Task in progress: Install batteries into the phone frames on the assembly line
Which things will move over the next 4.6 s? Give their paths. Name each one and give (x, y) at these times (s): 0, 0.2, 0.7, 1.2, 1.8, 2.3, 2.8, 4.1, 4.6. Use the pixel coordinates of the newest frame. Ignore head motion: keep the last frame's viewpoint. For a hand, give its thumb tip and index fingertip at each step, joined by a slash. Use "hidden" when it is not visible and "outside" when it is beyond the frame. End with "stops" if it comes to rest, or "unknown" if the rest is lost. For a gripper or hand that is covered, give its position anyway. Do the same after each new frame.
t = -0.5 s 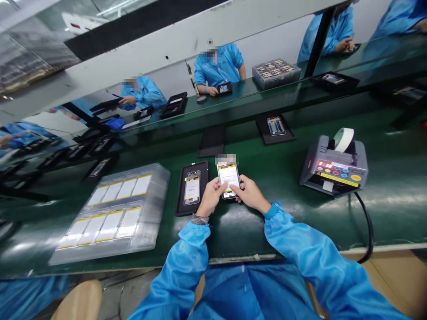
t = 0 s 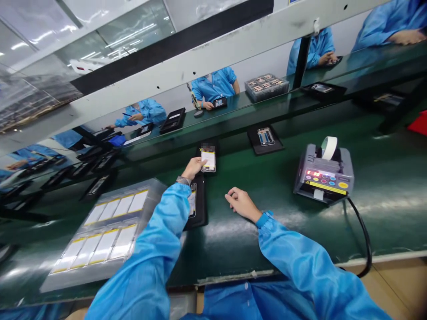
phone frame with white battery: (208, 158) (202, 151) (191, 158) stops
open phone frame: (266, 136) (266, 136) (266, 136) (266, 136) (255, 139) (247, 141) (238, 143) (216, 191) (223, 196)
white battery with yellow edges: (123, 242) (123, 242) (123, 242) (123, 242) (123, 242) (122, 245) (100, 225) (220, 191) (226, 196)
left hand: (212, 159)/(210, 162) (204, 150)/(204, 153) (188, 159)/(182, 162) (115, 220)/(113, 218) (113, 245)/(111, 239) (114, 240)/(115, 243) (100, 225)/(103, 223) (219, 190)/(211, 187) (226, 197)/(222, 195)
right hand: (225, 196)/(228, 198) (227, 198)/(228, 200) (232, 187)/(233, 191) (252, 151)/(260, 143) (246, 144)/(268, 134) unknown

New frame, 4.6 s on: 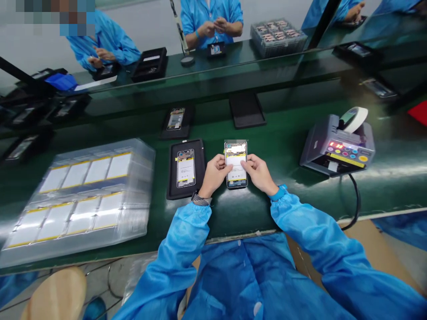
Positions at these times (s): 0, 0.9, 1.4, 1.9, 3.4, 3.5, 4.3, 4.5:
white battery with yellow edges: (236, 164) (232, 172) (237, 175) stops
left hand: (237, 165)/(229, 163) (235, 160)/(235, 162) (240, 163)/(239, 164) (240, 164)/(239, 165) stops

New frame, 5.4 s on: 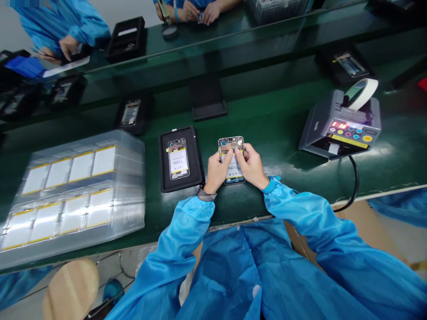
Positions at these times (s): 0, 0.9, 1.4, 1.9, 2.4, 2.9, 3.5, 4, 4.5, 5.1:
small piece of tape: (334, 148) (334, 148) (334, 148) (334, 148) (334, 148) (334, 148) (334, 148) (333, 150) (311, 157) (242, 171)
left hand: (234, 151)/(233, 157) (233, 150)/(232, 155) (232, 150)/(232, 153) (234, 151)/(233, 155) (236, 151)/(235, 158) (239, 154)/(240, 154) (234, 152)/(234, 151) (231, 153)/(234, 150) (238, 157)/(238, 151) (239, 160)/(235, 149)
right hand: (235, 150)/(234, 151) (236, 149)/(234, 151) (234, 153)/(232, 148) (234, 152)/(235, 152) (236, 152)/(238, 153) (238, 147)/(240, 149) (259, 145)/(261, 151) (336, 146)/(334, 157) (310, 157)/(310, 162) (242, 168)/(247, 171)

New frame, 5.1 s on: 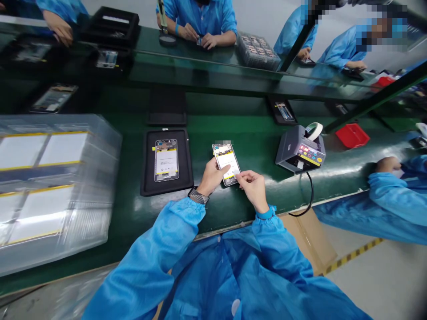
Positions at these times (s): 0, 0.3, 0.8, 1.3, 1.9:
open phone frame: (227, 164) (227, 164) (227, 163) (229, 161) (227, 150)
white battery with yellow edges: (228, 165) (227, 166) (228, 166) (228, 165) (225, 151)
left hand: (233, 167)/(228, 157) (234, 167)/(228, 158) (234, 167)/(228, 158) (233, 166)/(229, 155) (228, 160)/(222, 150)
right hand: (236, 174)/(238, 178) (235, 175)/(238, 179) (236, 176)/(244, 172) (230, 172)/(232, 172) (227, 160)/(223, 159)

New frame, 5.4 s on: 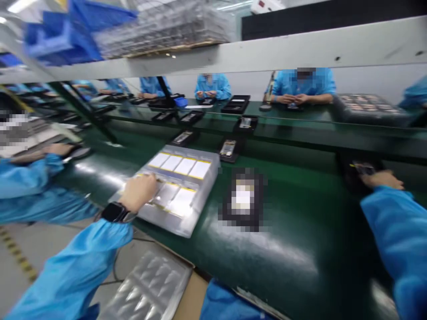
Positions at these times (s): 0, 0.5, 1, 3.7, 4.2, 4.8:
open phone frame: (364, 171) (351, 170) (336, 168) hidden hidden (310, 236)
white battery with yellow edges: (165, 192) (136, 208) (278, 199) hidden hidden (326, 248)
left hand: (151, 183)/(151, 186) (152, 194)/(154, 186) (276, 194)/(271, 189) unknown

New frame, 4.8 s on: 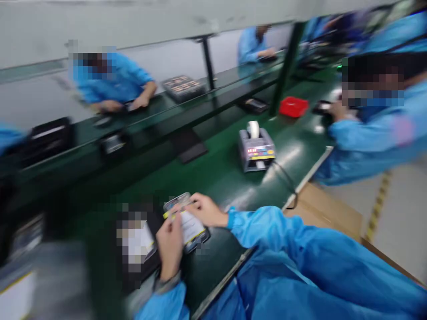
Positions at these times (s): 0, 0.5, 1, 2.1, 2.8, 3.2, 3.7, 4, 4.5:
open phone frame: (186, 222) (182, 222) (181, 224) (183, 223) (184, 222) (186, 223) (186, 220) (189, 215) (183, 212)
white battery with yellow edges: (189, 227) (184, 227) (183, 228) (185, 228) (186, 227) (188, 228) (188, 223) (191, 219) (185, 213)
left hand: (182, 212)/(183, 222) (179, 212)/(183, 218) (181, 213)/(183, 214) (182, 213)/(185, 217) (182, 213)/(185, 215) (183, 213)/(186, 218) (186, 212)/(187, 213) unknown
right hand: (186, 207)/(187, 207) (179, 212)/(185, 209) (178, 214)/(184, 210) (181, 215)/(188, 212) (180, 215)/(187, 211) (183, 215)/(188, 211) (183, 207)/(189, 204) (181, 205)/(190, 200) (206, 189)/(212, 191)

